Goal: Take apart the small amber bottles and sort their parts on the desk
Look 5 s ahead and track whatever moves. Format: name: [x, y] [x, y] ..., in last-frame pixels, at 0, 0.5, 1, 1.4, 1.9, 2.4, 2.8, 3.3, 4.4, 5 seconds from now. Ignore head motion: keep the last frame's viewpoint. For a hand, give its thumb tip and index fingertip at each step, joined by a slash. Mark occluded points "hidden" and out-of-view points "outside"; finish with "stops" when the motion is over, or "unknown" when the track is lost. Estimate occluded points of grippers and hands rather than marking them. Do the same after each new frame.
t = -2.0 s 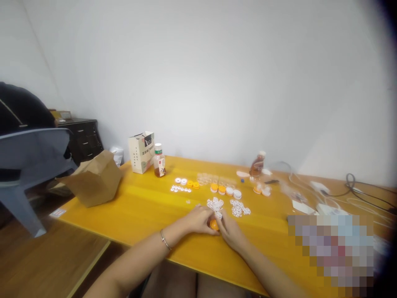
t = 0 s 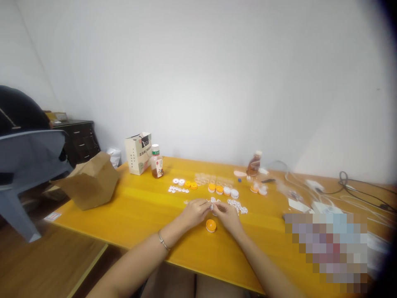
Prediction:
small white plastic ring: [212, 205] [212, 203] [211, 201] [220, 199] [216, 201] [214, 200] [210, 200] [212, 202] stops
left hand: [211, 208]/[212, 208] [211, 206]/[214, 204] [210, 206]/[213, 201] [208, 203]/[209, 198] [206, 201]/[207, 195] [206, 201]/[208, 194] [208, 204]/[213, 198] [211, 204]/[209, 207] [208, 204]/[208, 211] [207, 203]/[207, 210]
right hand: [212, 205]/[209, 206] [215, 201]/[212, 205] [214, 200]/[213, 203] [218, 197]/[218, 200] [215, 199]/[214, 201] [214, 198]/[214, 200] [213, 201]/[211, 201] [213, 204]/[211, 203] [214, 201]/[211, 204] [212, 204]/[212, 205]

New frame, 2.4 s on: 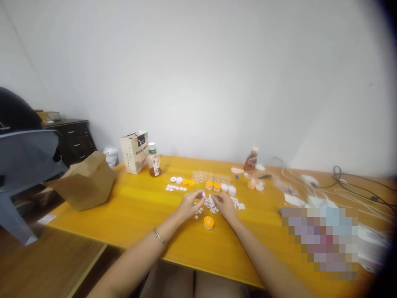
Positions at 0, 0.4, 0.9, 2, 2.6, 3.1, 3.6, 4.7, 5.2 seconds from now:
small white plastic ring: [212, 197] [207, 197] [209, 200] [209, 201] [208, 202] [218, 197] [215, 199] [215, 199] [238, 200]
left hand: [204, 199]/[205, 192] [206, 202]/[211, 195] [208, 202]/[206, 205] [206, 201]/[206, 209] [205, 201]/[205, 208] [202, 197]/[204, 202] [203, 199]/[205, 204] [206, 202]/[206, 207] [211, 224]/[211, 214]
right hand: [212, 196]/[211, 197] [211, 198]/[209, 198] [210, 202]/[208, 201] [211, 199]/[209, 201] [209, 201]/[209, 202] [216, 196]/[216, 197] [214, 200]/[213, 201] [214, 199]/[212, 197] [240, 199]/[238, 200]

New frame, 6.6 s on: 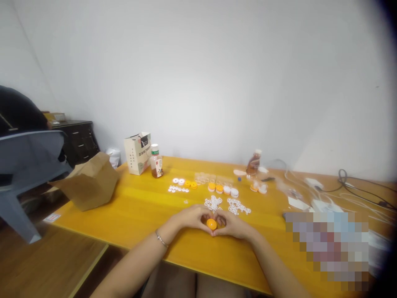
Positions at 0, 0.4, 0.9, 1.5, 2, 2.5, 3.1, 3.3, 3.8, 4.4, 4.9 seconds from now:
orange round cap: [212, 224] [211, 224] [213, 220] [247, 198] [242, 195] stops
left hand: [213, 236]/[211, 223] [210, 233]/[210, 222] [211, 232]/[209, 223] [210, 232]/[212, 223] [210, 233]/[212, 223] [210, 232]/[212, 221] [211, 225]/[210, 222] [211, 224]/[210, 222] [211, 222]/[210, 224] [198, 213]/[200, 213] [199, 215]/[202, 214]
right hand: [214, 234]/[216, 225] [214, 232]/[215, 223] [217, 225]/[214, 219] [245, 197]/[248, 198] [242, 192]/[242, 193] [212, 233]/[214, 222] [211, 229]/[214, 223] stops

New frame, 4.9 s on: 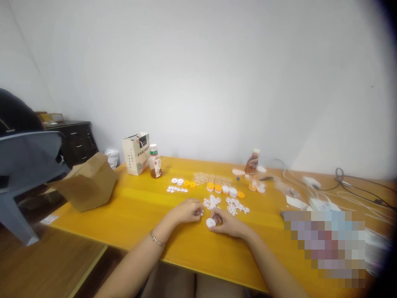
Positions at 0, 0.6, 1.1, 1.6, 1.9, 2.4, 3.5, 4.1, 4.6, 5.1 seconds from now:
left hand: [198, 215]/[201, 214] [212, 224]/[216, 226] [214, 224]/[213, 225] [200, 203]/[200, 204] [197, 208]/[197, 208] [197, 211]/[198, 210] [212, 222]/[211, 219] [211, 221]/[208, 220] stops

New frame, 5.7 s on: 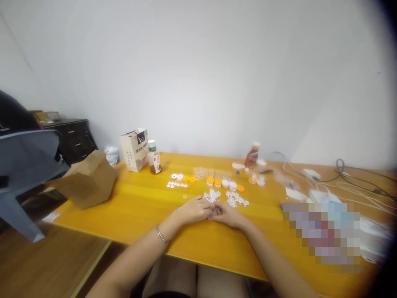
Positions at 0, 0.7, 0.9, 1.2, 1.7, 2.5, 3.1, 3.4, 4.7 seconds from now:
white round plastic housing: [211, 214] [210, 213] [210, 213] [210, 212] [212, 208] [219, 195] [229, 194] [228, 194] hidden
left hand: [211, 213]/[207, 214] [196, 197]/[195, 198] [184, 192]/[184, 193] [183, 196]/[184, 197] [194, 195]/[193, 197] [189, 183]/[190, 184] [174, 175]/[174, 178] [173, 175]/[174, 179] [213, 217]/[217, 219]
right hand: [209, 218]/[213, 214] [210, 219]/[212, 214] [211, 219]/[212, 213] [210, 219]/[212, 213] [211, 212]/[212, 208] [217, 196]/[215, 195] [229, 190]/[227, 190] [229, 189]/[228, 189] [259, 180]/[264, 178]

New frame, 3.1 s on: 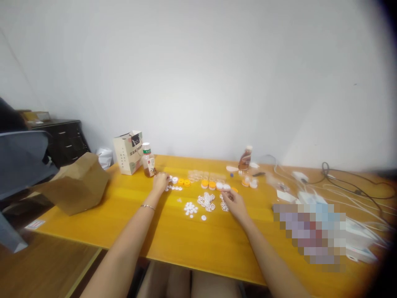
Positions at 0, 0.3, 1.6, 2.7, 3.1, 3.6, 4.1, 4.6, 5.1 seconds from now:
small white disc: [203, 218] [203, 218] [209, 222] [177, 188] hidden hidden hidden hidden hidden
small clear bottle with white insert: [254, 184] [254, 184] [254, 183] [226, 203] [209, 215] [209, 217] stops
left hand: [168, 177]/[169, 180] [167, 178]/[168, 182] [207, 221]/[211, 222] [176, 187]/[176, 186] [210, 239]/[204, 219] [210, 228]/[208, 220] stops
right hand: [222, 192]/[221, 193] [223, 192]/[221, 192] [251, 182]/[256, 180] unknown

